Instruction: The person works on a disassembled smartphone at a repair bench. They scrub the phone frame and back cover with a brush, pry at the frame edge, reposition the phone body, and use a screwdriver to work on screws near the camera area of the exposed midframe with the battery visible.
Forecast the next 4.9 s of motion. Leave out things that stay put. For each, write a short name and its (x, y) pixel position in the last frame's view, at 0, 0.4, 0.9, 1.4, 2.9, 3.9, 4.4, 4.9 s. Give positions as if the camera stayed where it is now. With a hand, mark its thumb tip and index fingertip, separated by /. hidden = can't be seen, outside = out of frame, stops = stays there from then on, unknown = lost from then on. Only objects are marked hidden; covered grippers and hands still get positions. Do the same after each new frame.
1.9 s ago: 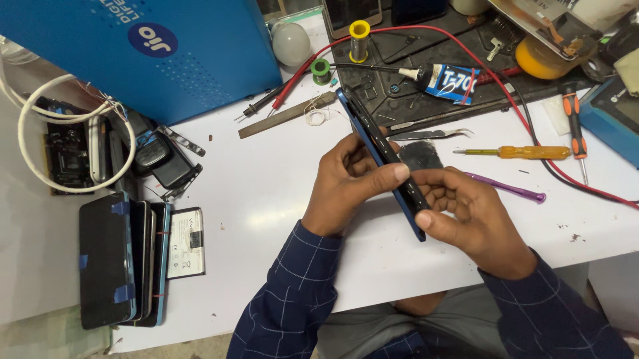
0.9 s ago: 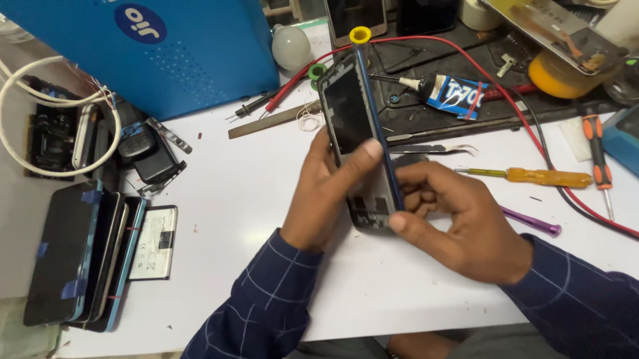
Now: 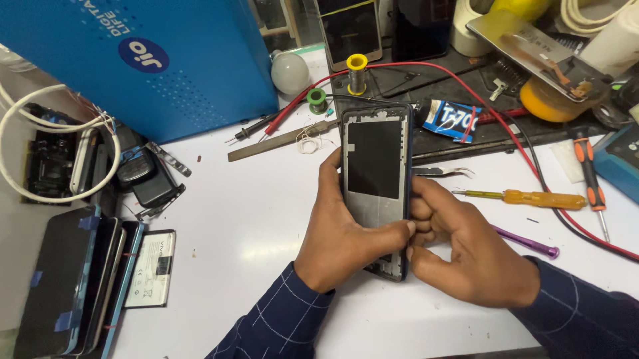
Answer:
smartphone body with battery: (375, 191) (360, 183) (365, 194) (369, 199) (382, 218) (350, 174) (362, 155) (380, 195)
blue phone back cover: (408, 184) (394, 179) (402, 184) (406, 189) (407, 215) (362, 173) (372, 194) (433, 199)
left hand: (404, 225)/(352, 147) (387, 214)/(331, 142) (379, 222)/(337, 146) (399, 226)/(340, 150) (407, 237)/(380, 172) (352, 168)/(356, 155) (396, 227)/(346, 107) (414, 244)/(394, 147)
right hand: (412, 258)/(390, 185) (396, 242)/(366, 192) (395, 230)/(382, 157) (405, 208)/(378, 167) (427, 185)/(403, 118) (400, 259)/(384, 212) (442, 151)/(409, 159) (431, 165)/(397, 173)

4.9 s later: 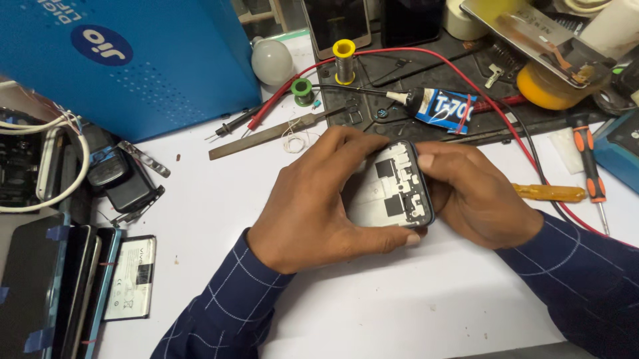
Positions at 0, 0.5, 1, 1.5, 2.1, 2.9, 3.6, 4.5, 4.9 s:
smartphone body with battery: (371, 191) (371, 189) (341, 220) (357, 231) (337, 191) (313, 180) (308, 169) (267, 96) (291, 173)
blue phone back cover: (427, 194) (422, 194) (352, 219) (368, 230) (349, 189) (360, 165) (378, 141) (225, 150) (229, 148)
left hand: (408, 244)/(385, 141) (412, 236)/(385, 141) (368, 127)/(382, 159) (375, 128)/(405, 165) (307, 100)/(339, 146) (280, 102)/(329, 108) (260, 100)/(291, 103) (142, 30)/(184, 35) (217, 97)/(256, 105)
right hand: (424, 158)/(389, 166) (423, 178)/(384, 174) (427, 119)/(407, 111) (392, 112)/(399, 121) (359, 195)/(359, 173) (388, 163)/(364, 169) (414, 127)/(419, 156) (254, 134)/(251, 136) (360, 135)/(352, 165)

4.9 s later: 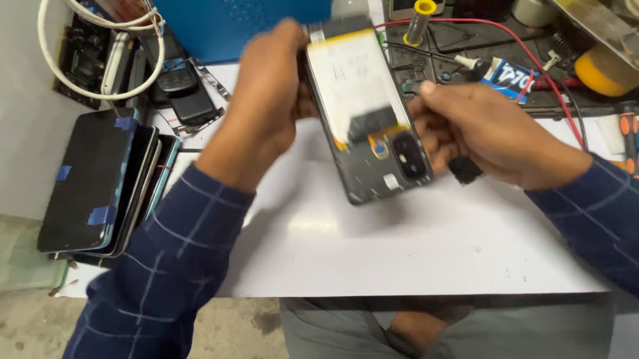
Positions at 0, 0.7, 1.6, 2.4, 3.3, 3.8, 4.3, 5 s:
smartphone body with battery: (361, 110) (386, 184) (421, 188) (425, 184) stops
small black square pad: (464, 169) (458, 151) (477, 140) (477, 140) (506, 149) (511, 145) stops
left hand: (298, 29)/(329, 46) (360, 106)/(372, 120) (374, 170)/(352, 157) (337, 164)/(354, 136) (347, 148)/(351, 131) (344, 133)/(349, 109) (352, 145)/(359, 112) (345, 144)/(351, 119)
right hand: (423, 92)/(403, 124) (462, 184)/(464, 155) (466, 229)/(471, 164) (502, 123)/(504, 108) (510, 171)/(520, 149) unknown

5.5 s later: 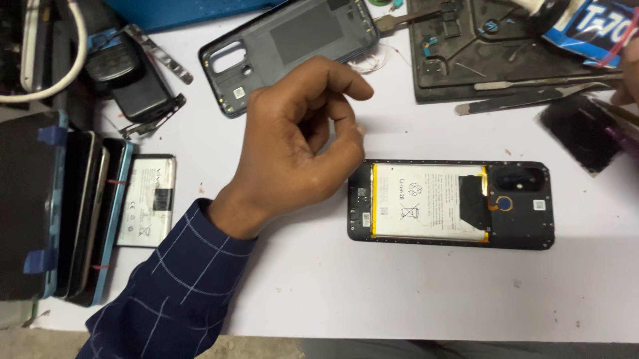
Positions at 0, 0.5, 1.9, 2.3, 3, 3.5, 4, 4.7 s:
smartphone body with battery: (449, 203) (449, 203) (449, 203) (449, 203) (449, 203) (449, 203) (425, 214) (418, 218)
purple screwdriver: (624, 140) (624, 140) (624, 140) (624, 140) outside outside outside outside
left hand: (348, 131)/(359, 99) (346, 131)/(355, 96) (340, 134)/(347, 109) (339, 135)/(344, 109) (337, 136)/(344, 107) (409, 254)/(423, 142) (382, 257)/(413, 158) (369, 132)/(351, 86)

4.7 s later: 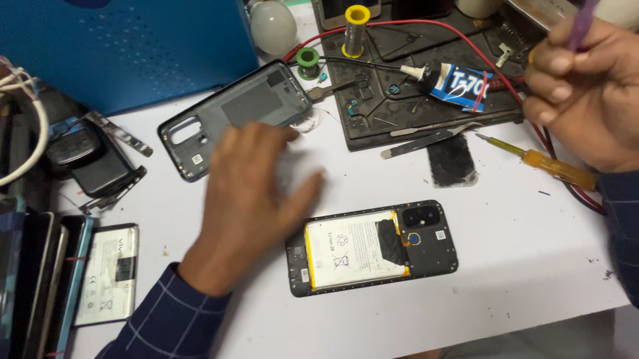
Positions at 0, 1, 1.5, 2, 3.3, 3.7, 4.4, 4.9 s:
smartphone body with battery: (370, 247) (370, 247) (370, 247) (388, 243) (345, 206) (342, 205) (345, 208) (310, 202)
blue phone back cover: (234, 114) (200, 131) stops
purple screwdriver: (582, 25) (469, 123) (501, 74) (484, 104) (469, 166) (460, 173) (459, 187) (457, 187)
left hand: (317, 178)/(296, 143) (290, 160)/(277, 145) (313, 144)/(305, 121) (404, 292)/(389, 197) (369, 238)/(345, 173) (367, 239)/(344, 173) (369, 228)/(360, 166) (405, 225)/(415, 194)
right hand: (581, 60)/(573, 51) (473, 136)/(478, 137) (458, 95)/(442, 114) (463, 104)/(452, 98) (446, 176)/(461, 157) (432, 185)/(446, 171) (429, 216)/(441, 190) (432, 213)/(439, 193)

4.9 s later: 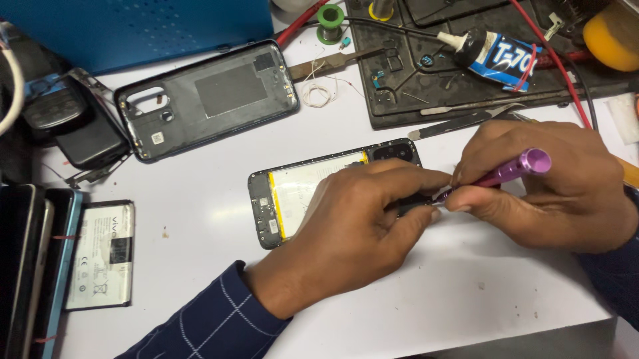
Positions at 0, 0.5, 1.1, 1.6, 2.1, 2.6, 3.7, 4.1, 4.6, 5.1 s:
purple screwdriver: (496, 177) (499, 168) (497, 175) (489, 176) (481, 170) (483, 176) (479, 173) (474, 169) (482, 172) (479, 181)
left hand: (430, 215)/(443, 181) (442, 206)/(440, 195) (449, 208)/(444, 195) (451, 208)/(450, 193) (444, 205)/(446, 191) (452, 208)/(446, 191) (450, 211)/(444, 185) (455, 207)/(433, 187) (455, 209)/(446, 187) (448, 211)/(438, 191)
right hand: (459, 202)/(469, 181) (471, 196)/(454, 179) (528, 178)/(515, 139) (506, 181)/(498, 144) (497, 166)/(460, 158) (488, 184)/(471, 169) (471, 184)/(442, 167) (477, 178)/(473, 156) (474, 190)/(476, 142) (486, 192)/(469, 142)

